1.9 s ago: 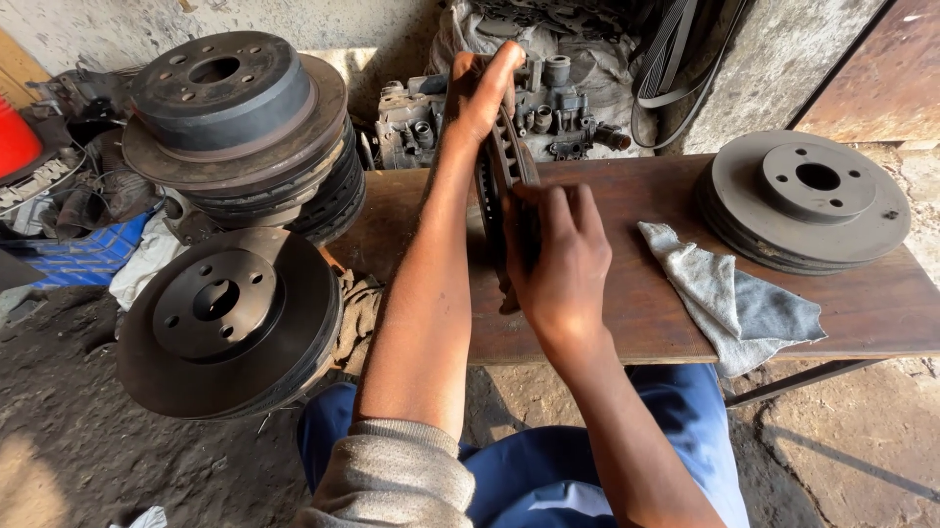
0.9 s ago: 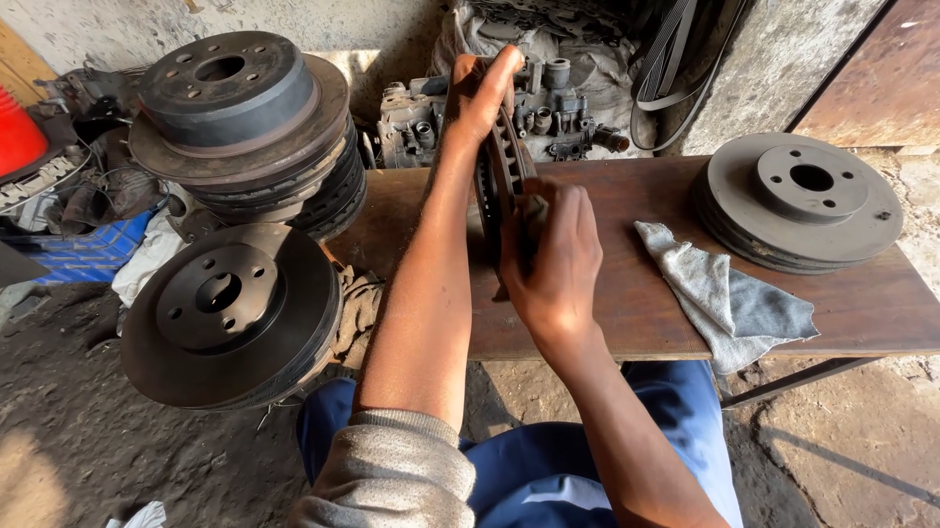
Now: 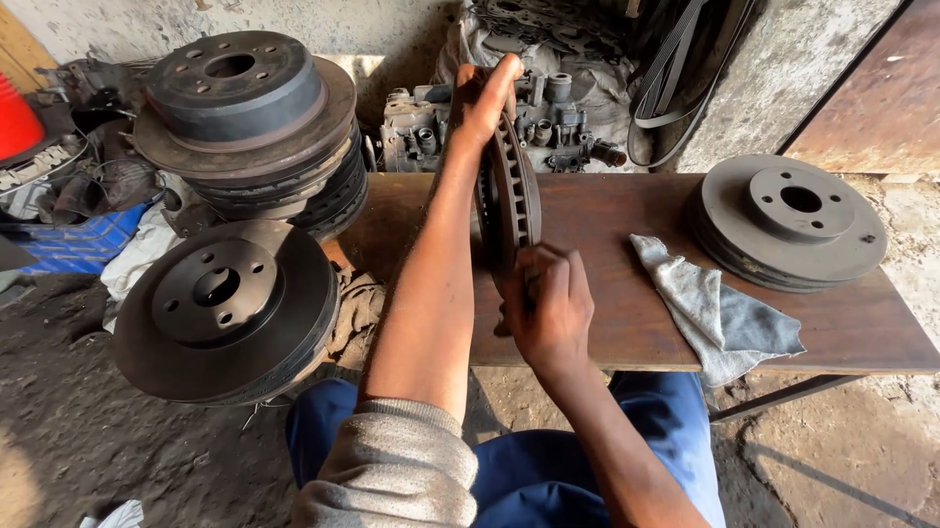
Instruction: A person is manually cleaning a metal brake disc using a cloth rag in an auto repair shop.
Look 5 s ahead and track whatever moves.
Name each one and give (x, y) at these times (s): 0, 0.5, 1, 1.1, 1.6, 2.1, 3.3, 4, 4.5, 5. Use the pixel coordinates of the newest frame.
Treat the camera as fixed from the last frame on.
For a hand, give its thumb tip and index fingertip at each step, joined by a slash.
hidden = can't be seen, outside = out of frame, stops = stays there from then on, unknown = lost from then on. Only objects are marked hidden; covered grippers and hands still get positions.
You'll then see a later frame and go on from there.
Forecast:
dirty brown rag: (517, 298) (523, 289) (503, 342) (500, 342) (506, 338) (503, 345) (510, 326) (565, 288) (571, 289) (584, 231)
left hand: (524, 65)/(510, 101) (527, 61)/(506, 102) (520, 63)/(510, 99) (520, 63)/(509, 99) (518, 61)/(508, 99) (506, 57)/(512, 89) (502, 61)/(518, 118) (507, 72)/(517, 72) (517, 68)/(519, 115) (519, 70)/(520, 119)
right hand: (529, 265)/(530, 263) (533, 255)/(526, 256) (521, 306)/(526, 300) (518, 308)/(525, 301) (494, 305)/(538, 298) (503, 294)/(532, 313) (510, 267)/(544, 287) (549, 279)/(574, 257) (563, 272)/(583, 257) (647, 214)/(687, 237)

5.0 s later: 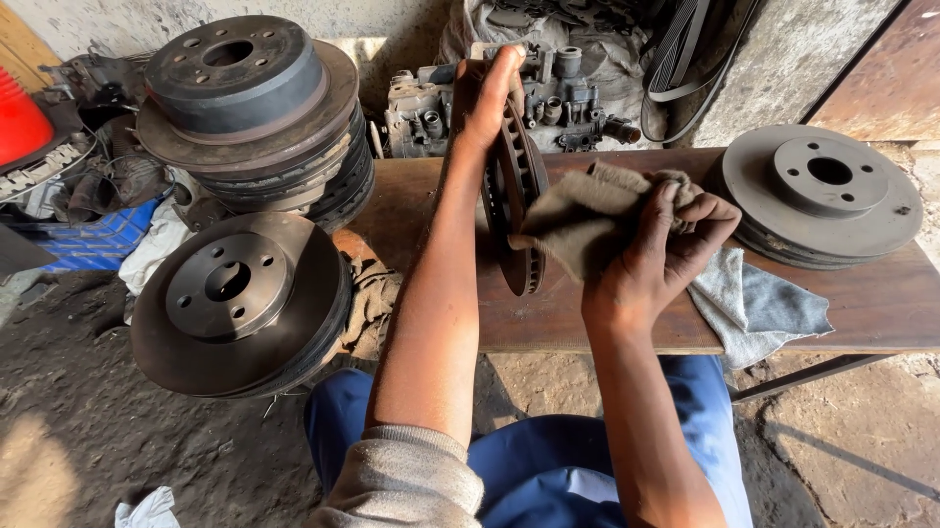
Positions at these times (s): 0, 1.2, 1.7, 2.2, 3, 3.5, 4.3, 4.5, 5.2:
dirty brown rag: (595, 217) (590, 238) (537, 239) (528, 278) (536, 307) (524, 255) (531, 290) (526, 269) (537, 313)
left hand: (522, 46)/(525, 99) (521, 44)/(523, 89) (520, 44)/(524, 105) (522, 48)/(521, 88) (515, 37)/(509, 67) (521, 44)/(521, 83) (522, 45)/(517, 72) (525, 43)/(522, 85) (515, 42)/(514, 81)
right hand: (661, 196)/(705, 220) (610, 200)/(620, 207) (529, 231)/(537, 212) (542, 219)/(546, 200) (542, 252)/(541, 233) (528, 164)/(539, 143) (548, 237)/(540, 216) (532, 187)/(537, 166) (544, 264)/(538, 247)

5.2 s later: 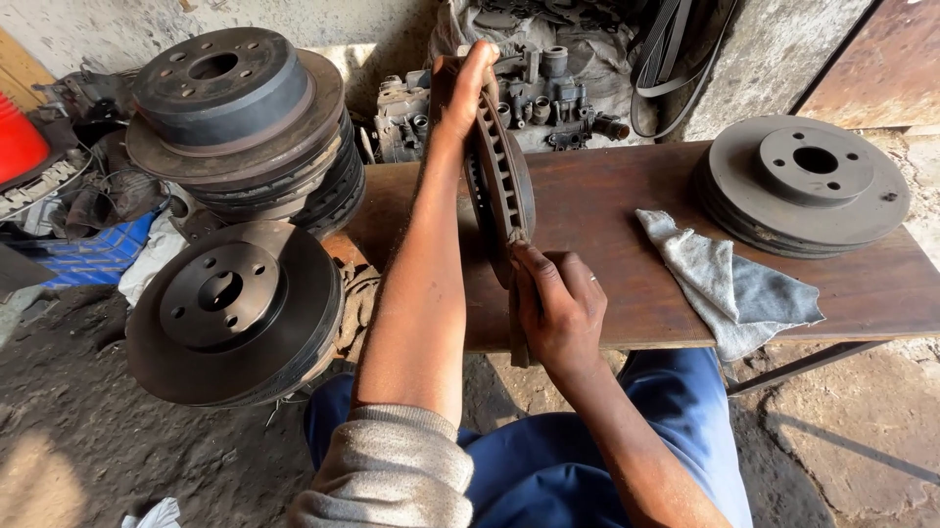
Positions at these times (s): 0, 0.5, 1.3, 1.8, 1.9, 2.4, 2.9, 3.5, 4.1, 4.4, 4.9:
vented metal brake disc: (499, 179) (493, 169) (500, 172) (497, 165) (495, 161) (492, 156) (494, 166) (498, 173) (496, 173) (494, 173) (487, 168)
dirty brown rag: (520, 308) (508, 255) (520, 324) (513, 305) (508, 303) (504, 277) (506, 324) (500, 321) (506, 294) (507, 301) (509, 271)
left hand: (493, 42)/(495, 81) (494, 42)/(500, 78) (487, 38)/(493, 62) (481, 34)/(485, 73) (478, 34)/(483, 61) (465, 28)/(475, 44) (459, 28)/(474, 51) (507, 55)/(485, 105) (456, 32)/(490, 92) (456, 42)/(493, 77) (459, 39)/(489, 49)
right hand: (526, 259)/(519, 243) (513, 176)/(517, 162) (519, 277)/(523, 261) (521, 244)/(517, 228) (519, 240)/(515, 225) (527, 218)/(523, 193) (510, 281)/(525, 263) (500, 260)/(518, 252) (502, 235)/(514, 216) (517, 240)/(521, 202) (504, 194)/(507, 169)

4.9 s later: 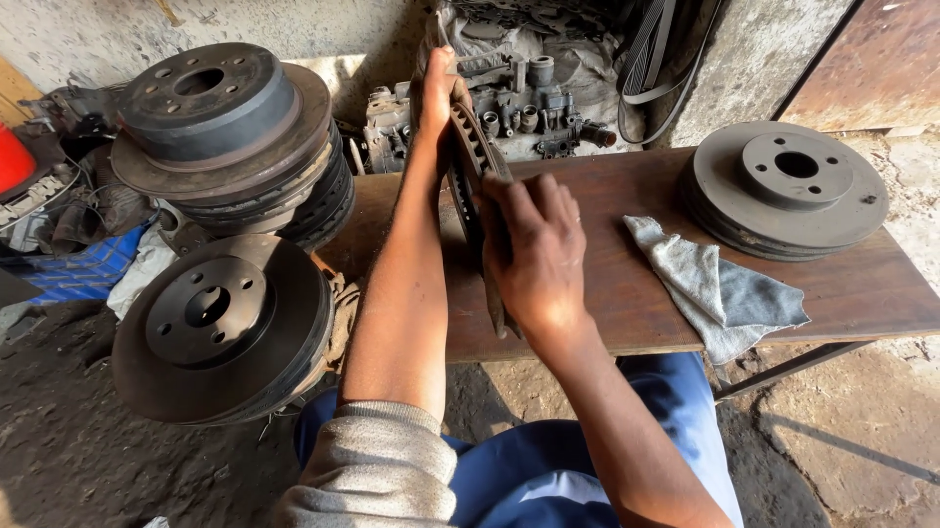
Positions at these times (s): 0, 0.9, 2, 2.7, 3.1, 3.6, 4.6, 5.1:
dirty brown rag: (495, 279) (488, 281) (482, 267) (490, 320) (487, 281) (488, 333) (484, 322) (479, 300)
left hand: (444, 51)/(474, 60) (455, 55)/(464, 80) (456, 58)/(465, 86) (456, 53)/(463, 90) (458, 56)/(461, 79) (454, 55)/(464, 79) (441, 58)/(459, 106) (428, 77)/(452, 116)
right hand: (488, 203)/(491, 179) (492, 193)/(494, 167) (484, 173)/(484, 159) (503, 269)/(507, 254) (489, 206)/(490, 188) (498, 270)/(508, 266) (486, 275)/(506, 262) (470, 236)/(481, 198)

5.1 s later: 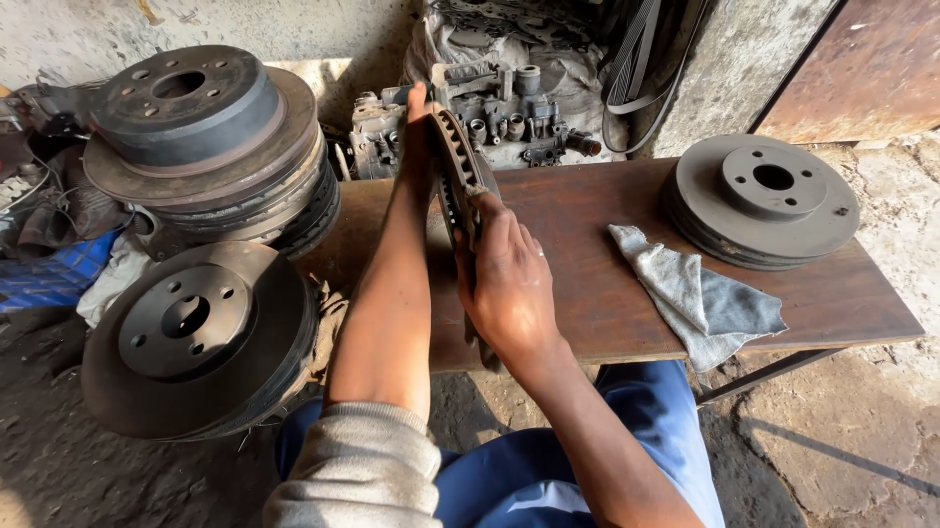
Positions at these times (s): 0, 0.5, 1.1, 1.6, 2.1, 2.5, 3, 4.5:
dirty brown rag: (473, 308) (467, 240) (465, 293) (473, 299) (466, 331) (480, 311) (483, 305) (482, 335)
left hand: (420, 83)/(443, 121) (433, 47)/(470, 92) (446, 41)/(460, 109) (445, 41)/(460, 108) (438, 44)/(458, 106) (436, 45)/(457, 106) (442, 40)/(459, 106) (437, 45)/(462, 85)
right hand: (464, 244)/(475, 206) (461, 221)/(470, 179) (456, 176)/(461, 145) (466, 213)/(465, 183) (477, 273)/(483, 250) (476, 242)/(479, 229) (482, 219)/(476, 203) (491, 285)/(487, 281)

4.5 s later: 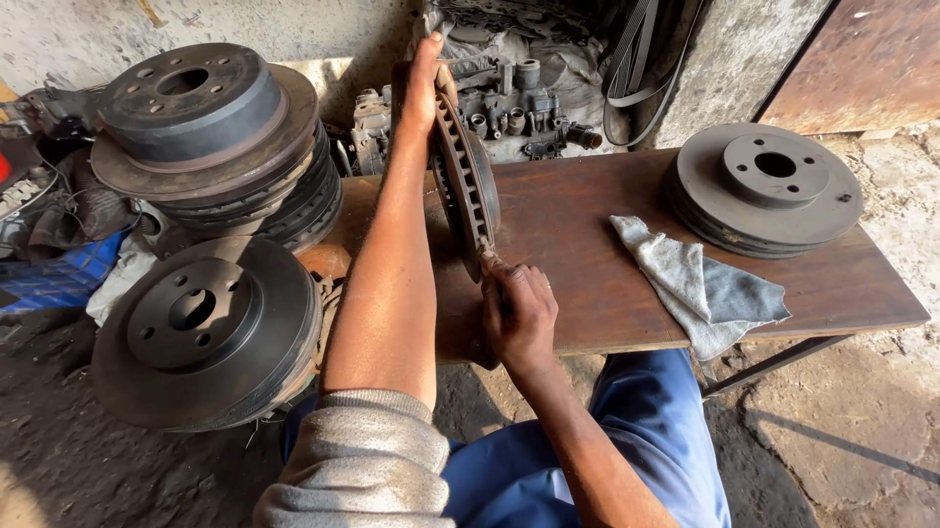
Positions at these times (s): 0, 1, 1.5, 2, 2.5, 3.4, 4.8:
dirty brown rag: (482, 323) (471, 311) (470, 320) (467, 318) (465, 317) (456, 322) (482, 297)
left hand: (433, 35)/(459, 76) (433, 33)/(465, 59) (428, 37)/(460, 56) (424, 33)/(450, 82) (426, 51)/(453, 85) (472, 33)/(458, 120) (465, 58)/(453, 90)
right hand: (490, 273)/(486, 268) (490, 264)/(486, 247) (475, 289)/(488, 273) (476, 269)/(489, 267) (475, 277)/(489, 260) (466, 218)/(465, 195) (485, 189)/(478, 174)

